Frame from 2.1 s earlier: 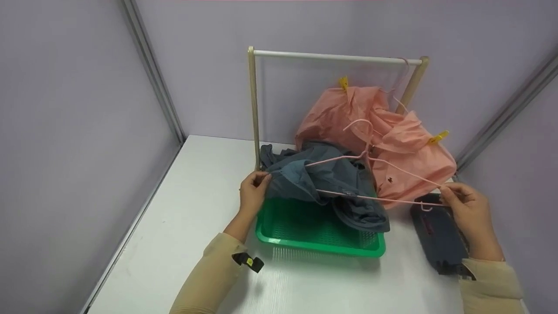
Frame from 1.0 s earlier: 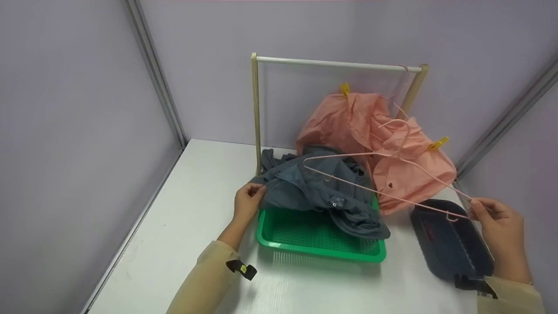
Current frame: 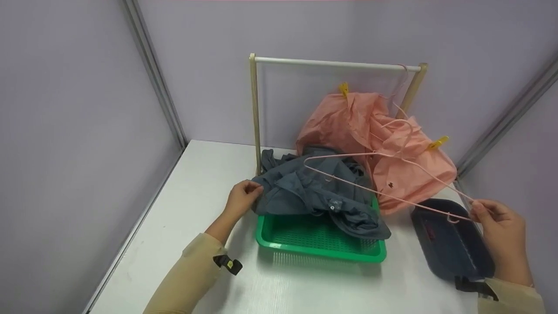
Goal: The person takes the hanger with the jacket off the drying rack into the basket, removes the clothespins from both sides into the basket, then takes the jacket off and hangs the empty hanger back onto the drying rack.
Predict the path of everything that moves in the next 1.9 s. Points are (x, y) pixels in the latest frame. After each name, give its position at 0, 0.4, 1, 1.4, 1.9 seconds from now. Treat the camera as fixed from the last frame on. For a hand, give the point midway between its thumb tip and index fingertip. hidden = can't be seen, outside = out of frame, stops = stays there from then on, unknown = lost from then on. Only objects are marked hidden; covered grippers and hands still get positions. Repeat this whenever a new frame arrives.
left hand: (260, 188) (257, 169) (254, 131) (250, 108) unknown

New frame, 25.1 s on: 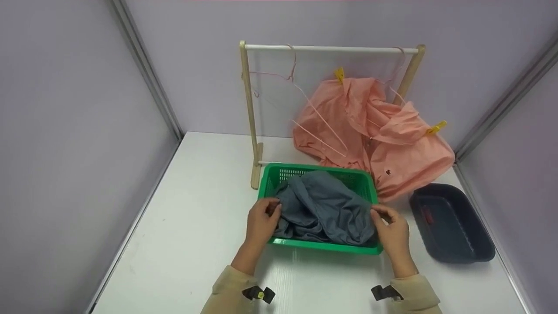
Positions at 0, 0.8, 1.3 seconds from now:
left hand: (279, 204) (271, 192) unknown

